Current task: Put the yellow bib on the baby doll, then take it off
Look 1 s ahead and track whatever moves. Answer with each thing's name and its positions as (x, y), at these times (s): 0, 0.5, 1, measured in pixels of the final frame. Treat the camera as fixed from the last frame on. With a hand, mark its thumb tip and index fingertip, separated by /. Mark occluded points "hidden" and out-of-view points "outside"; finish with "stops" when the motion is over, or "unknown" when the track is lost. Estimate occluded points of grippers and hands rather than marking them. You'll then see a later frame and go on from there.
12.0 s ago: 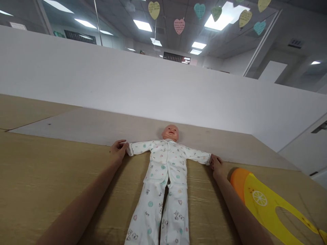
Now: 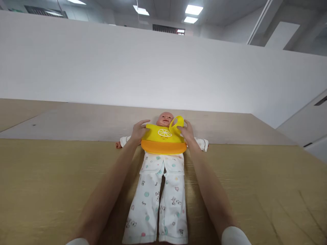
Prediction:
left hand: (152, 129)/(150, 120) (155, 124)/(154, 124) (158, 121)/(160, 123)

